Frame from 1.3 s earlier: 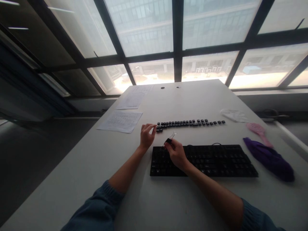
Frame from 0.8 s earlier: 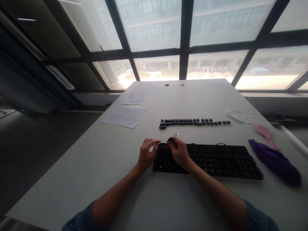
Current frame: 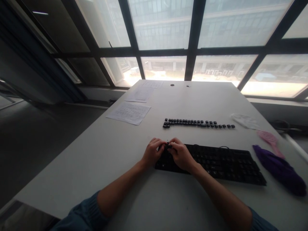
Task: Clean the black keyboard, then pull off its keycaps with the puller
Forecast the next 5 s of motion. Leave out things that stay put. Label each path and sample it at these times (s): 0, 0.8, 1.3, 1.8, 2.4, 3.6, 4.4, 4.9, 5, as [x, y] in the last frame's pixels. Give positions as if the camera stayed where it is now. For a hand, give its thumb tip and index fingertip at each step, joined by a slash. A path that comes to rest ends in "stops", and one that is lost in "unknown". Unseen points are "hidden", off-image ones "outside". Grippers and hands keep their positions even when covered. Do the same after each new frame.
wire keycap puller with black handle: [168, 146] [171, 147] [174, 143] [177, 139] [178, 138] [180, 137] [175, 144] stops
left hand: [164, 145]/[167, 145] [169, 152]/[171, 152] [170, 150]/[171, 149] [169, 150]/[172, 149] [171, 127]/[172, 125] [163, 132]/[165, 130] [172, 153]/[174, 152] stops
right hand: [170, 149]/[169, 152] [171, 149]/[170, 153] [173, 145]/[172, 149] [175, 141]/[174, 146] [176, 140]/[175, 145] [178, 140]/[176, 144] [174, 147]/[175, 153] stops

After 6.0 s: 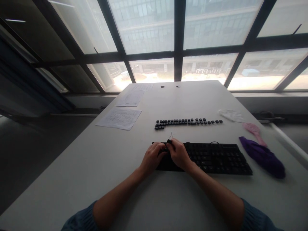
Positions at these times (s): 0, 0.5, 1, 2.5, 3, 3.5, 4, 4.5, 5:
black keycap: hidden [161, 141] [165, 126] stops
left hand: [165, 152]/[166, 148] [162, 141]/[164, 139] [167, 128]/[167, 127] [162, 139]/[165, 138] [165, 150]/[168, 151] [168, 155]/[170, 153] [168, 153]/[170, 152] stops

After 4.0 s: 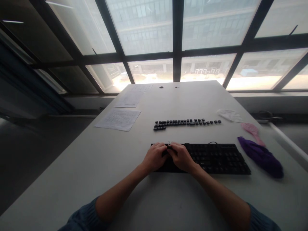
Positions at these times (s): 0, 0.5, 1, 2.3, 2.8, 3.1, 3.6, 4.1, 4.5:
wire keycap puller with black handle: [169, 147] [170, 146] [171, 146] [177, 138] [177, 139] [176, 138] [178, 138] [174, 144] [173, 146]
left hand: [167, 154]/[169, 153] [167, 153]/[169, 153] [168, 152]/[168, 152] [167, 127]/[168, 125] [168, 128]/[168, 126] [168, 128]/[169, 126] [162, 127]/[164, 127] [167, 148]/[170, 148] [169, 152]/[172, 150]
right hand: [169, 150]/[169, 154] [170, 150]/[170, 155] [170, 148]/[170, 153] [175, 140]/[173, 145] [174, 141]/[173, 146] [174, 141]/[173, 146] [176, 139]/[175, 142] [175, 146]/[174, 151] [173, 149]/[172, 153]

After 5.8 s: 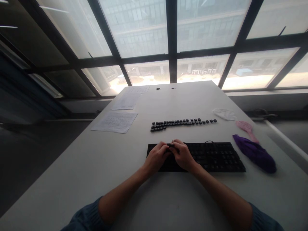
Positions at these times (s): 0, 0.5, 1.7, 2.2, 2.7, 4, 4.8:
wire keycap puller with black handle: [171, 145] [175, 141] [176, 139] [175, 140] [176, 140] [173, 146] [175, 146]
left hand: [170, 152]/[170, 151] [170, 154]/[173, 152] [166, 128]/[167, 125] [164, 128]/[165, 127] [163, 126]/[164, 124] [168, 151]/[173, 149] [173, 153]/[173, 153]
right hand: [171, 147]/[171, 152] [174, 143]/[174, 149] [174, 142]/[174, 148] [174, 142]/[174, 148] [174, 142]/[174, 146] [174, 149]/[173, 153] [175, 148]/[175, 153]

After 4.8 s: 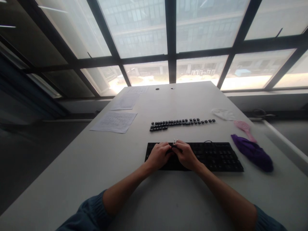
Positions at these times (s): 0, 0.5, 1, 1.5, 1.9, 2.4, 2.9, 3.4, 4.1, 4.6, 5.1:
wire keycap puller with black handle: [174, 146] [176, 142] [180, 139] [179, 139] [179, 139] [178, 139] [178, 139] [182, 138] [180, 142] [175, 145] [176, 146]
black keycap: hidden hidden [169, 139] [169, 127] stops
left hand: [172, 153]/[172, 152] [172, 151]/[173, 148] [170, 140]/[170, 138] [170, 128]/[170, 126] [170, 128]/[170, 126] [167, 126]/[168, 125] [168, 127]/[169, 126] [164, 123]/[165, 123] [170, 145]/[173, 146] [171, 147]/[174, 147] [175, 152]/[176, 153]
right hand: [173, 147]/[174, 153] [176, 144]/[176, 149] [178, 140]/[178, 146] [178, 141]/[178, 146] [178, 141]/[178, 147] [177, 141]/[177, 146] [177, 141]/[177, 147] [180, 139]/[178, 143] [179, 144]/[180, 150] [176, 149]/[175, 153] [177, 149]/[176, 154]

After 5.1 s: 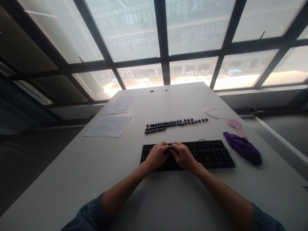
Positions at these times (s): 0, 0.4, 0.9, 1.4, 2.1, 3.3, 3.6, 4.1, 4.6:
wire keycap puller with black handle: [170, 147] [173, 145] [174, 143] [177, 139] [178, 138] [175, 144] [174, 145] [174, 145] [178, 144]
black keycap: hidden hidden hidden [173, 147] [167, 127] stops
left hand: [170, 153]/[170, 154] [171, 152]/[171, 152] [171, 152]/[172, 150] [171, 151]/[172, 150] [168, 129]/[168, 128] [171, 147]/[172, 149] [170, 148]/[172, 150] [171, 154]/[175, 152] [174, 153]/[176, 152]
right hand: [171, 150]/[171, 154] [173, 147]/[173, 152] [174, 145]/[176, 150] [176, 141]/[176, 146] [177, 140]/[177, 146] [176, 145]/[176, 150] [175, 148]/[174, 153] [176, 148]/[175, 151] [178, 147]/[176, 149]

